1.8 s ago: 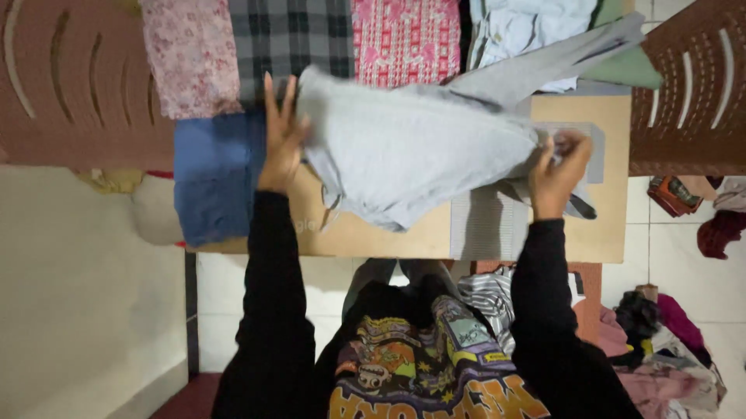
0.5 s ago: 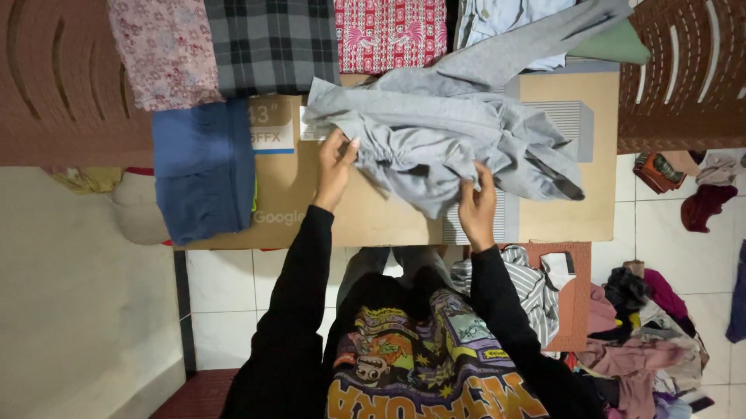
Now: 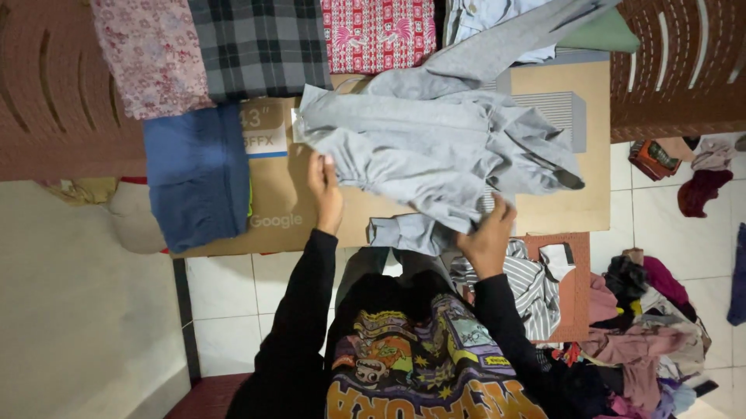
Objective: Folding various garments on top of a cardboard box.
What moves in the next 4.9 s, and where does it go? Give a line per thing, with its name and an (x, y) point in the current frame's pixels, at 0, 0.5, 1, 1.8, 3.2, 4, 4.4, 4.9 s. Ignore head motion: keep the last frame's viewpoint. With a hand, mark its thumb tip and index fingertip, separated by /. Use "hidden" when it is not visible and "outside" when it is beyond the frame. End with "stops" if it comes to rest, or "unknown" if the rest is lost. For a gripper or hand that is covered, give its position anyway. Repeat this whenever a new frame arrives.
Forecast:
light gray zip hoodie: (425, 140) (422, 163) (416, 178) (445, 182) (431, 129) (398, 143) (405, 152) (413, 160)
left hand: (332, 160)/(331, 148) (346, 208)/(347, 207) (347, 250)/(335, 244) (490, 136)/(487, 116) (360, 219)/(348, 209) (323, 167)/(303, 164) (320, 183)/(297, 181) (365, 121)/(335, 91)
right hand: (462, 223)/(497, 192) (493, 292)/(512, 269) (496, 291)/(501, 273) (497, 202)/(493, 207) outside (476, 151)/(476, 155) (506, 177)/(515, 176) (470, 135)/(480, 142)

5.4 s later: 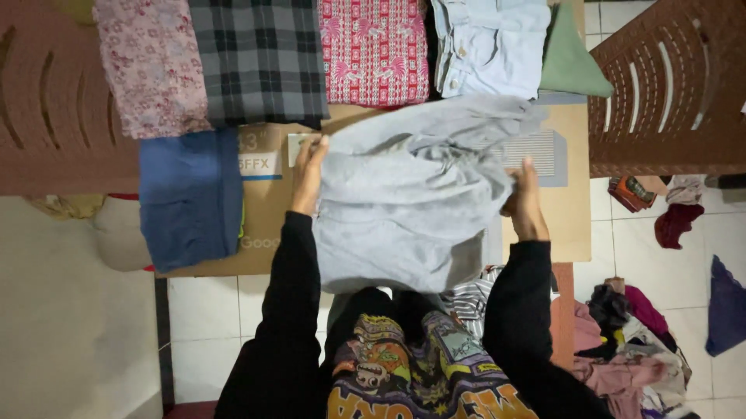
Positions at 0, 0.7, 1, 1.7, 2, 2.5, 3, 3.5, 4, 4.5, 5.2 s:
light gray zip hoodie: (410, 192) (391, 196) (380, 198) (387, 208) (383, 187) (410, 164) (392, 173) (395, 174) (393, 176) (392, 173) (395, 179)
left hand: (321, 137)/(322, 139) (333, 162)/(330, 142) (305, 149)/(308, 139) (279, 149)/(242, 95) (318, 110)/(293, 53) (341, 38)/outside (283, 200)/(273, 201) (317, 201)/(327, 204) (303, 229)/(293, 223) (236, 215)/(218, 222) (343, 288)/(323, 280)
right hand: (527, 165)/(499, 177) (467, 178)/(457, 166) (489, 184)/(498, 133) (557, 154)/(545, 145) (474, 168)/(468, 183) (524, 77)/(529, 75) (493, 207)/(501, 213) (496, 214)/(499, 218) (500, 214)/(504, 221) (502, 218)/(508, 219) (467, 278)/(471, 285)

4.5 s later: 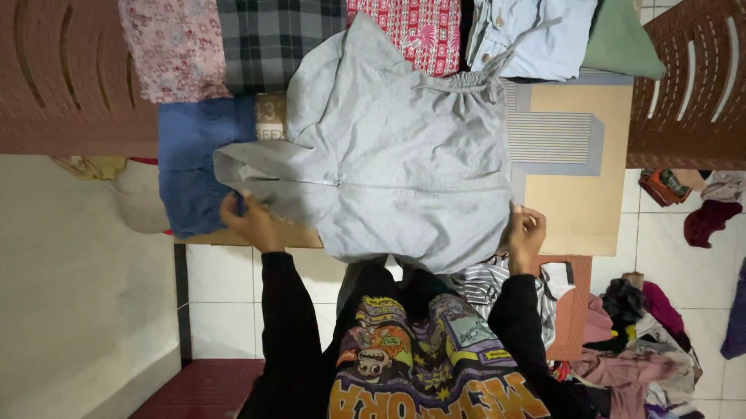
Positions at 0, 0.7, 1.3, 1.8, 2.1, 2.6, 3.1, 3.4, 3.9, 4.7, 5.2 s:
light gray zip hoodie: (406, 157) (409, 161) (411, 163) (411, 162) (404, 139) (400, 142) (398, 144) (401, 146) (402, 155) (405, 146) (403, 142)
left hand: (246, 193)/(227, 198) (349, 269)/(330, 260) (349, 275)/(348, 271) (338, 258)/(338, 251) (355, 210)/(328, 174) (343, 158)/(354, 157) (355, 163)/(367, 162) (363, 160)/(378, 154) (357, 198)/(356, 185) (339, 206)/(318, 192) (322, 185)/(316, 185)
right hand: (518, 210)/(523, 211) (475, 267)/(478, 274) (473, 273)/(480, 257) (498, 246)/(496, 256) (504, 189)/(510, 184) (490, 167)/(500, 182) (387, 237)/(395, 210) (476, 248)/(471, 232) (577, 201)/(567, 154) (504, 211)/(513, 216) (509, 193)/(520, 189)

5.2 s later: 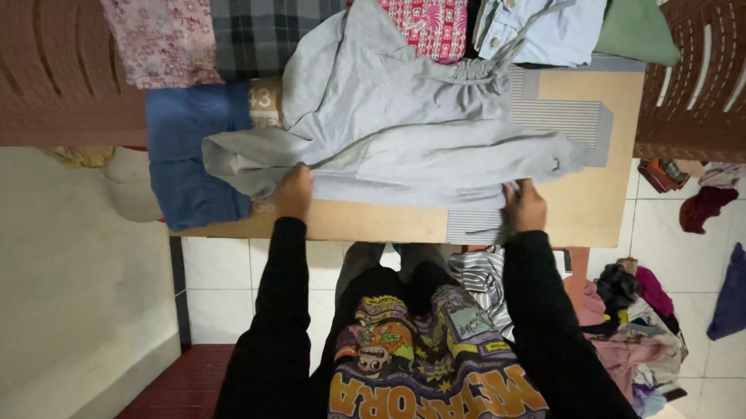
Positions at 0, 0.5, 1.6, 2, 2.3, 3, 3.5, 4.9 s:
left hand: (313, 175)/(306, 174) (311, 172)/(305, 165) (413, 203)/(422, 178) (410, 202)/(421, 176) (391, 204)/(401, 177) (336, 168)/(343, 164) (342, 198)/(344, 192) (413, 204)/(418, 178)
right hand: (505, 183)/(517, 180) (515, 177)/(520, 184) (460, 173)/(479, 151) (466, 169)/(481, 147) (437, 181)/(453, 157) (505, 154)/(537, 126) (568, 189)/(570, 187) (570, 185)/(573, 171)

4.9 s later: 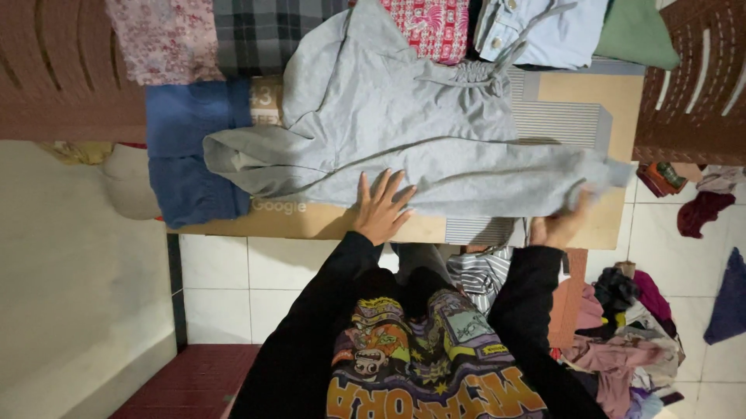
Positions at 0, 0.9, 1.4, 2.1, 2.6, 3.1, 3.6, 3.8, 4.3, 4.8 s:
light gray zip hoodie: (396, 140) (383, 139) (379, 140) (384, 139) (388, 137) (381, 149) (382, 161) (383, 167) (378, 171) (374, 170)
left hand: (412, 210)/(417, 184) (436, 212)/(435, 186) (378, 173)/(380, 168) (396, 188)/(396, 159) (349, 65)/(334, 55) (342, 127)/(327, 102) (348, 189)/(344, 179) (360, 175)/(352, 157) (368, 201)/(368, 185) (367, 250)/(379, 236)
right hand: (570, 194)/(573, 179) (481, 205)/(511, 176) (448, 187)/(459, 161) (441, 175)/(452, 149) (454, 106)/(459, 67) (466, 157)/(477, 134) (467, 201)/(464, 165) (489, 161)/(486, 143) (384, 160)/(374, 148) (408, 186)/(397, 152)

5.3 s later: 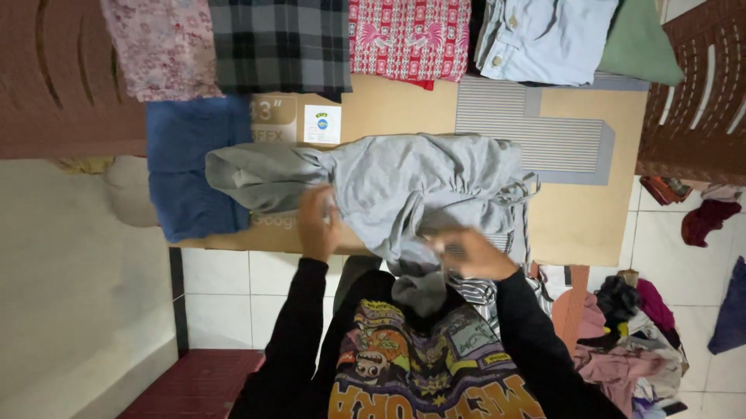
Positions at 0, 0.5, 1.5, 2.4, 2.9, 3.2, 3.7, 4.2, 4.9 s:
light gray zip hoodie: (385, 186) (386, 179) (398, 164) (397, 159) (395, 160) (394, 158) (394, 158) (394, 157) (402, 161)
left hand: (331, 203)/(331, 191) (321, 144)/(312, 150) (332, 131)/(309, 130) (370, 147)/(352, 119) (326, 138)/(323, 114) (305, 125)/(298, 116) (301, 125)/(294, 121) (301, 110)/(292, 95) (411, 175)/(395, 127)
right hand: (439, 259)/(429, 250) (505, 137)/(517, 138) (531, 116)/(534, 107) (514, 119)/(545, 103) (489, 133)/(485, 118) (491, 132)/(487, 121) (489, 131)/(486, 120) (487, 133)/(486, 120) (497, 137)/(517, 110)

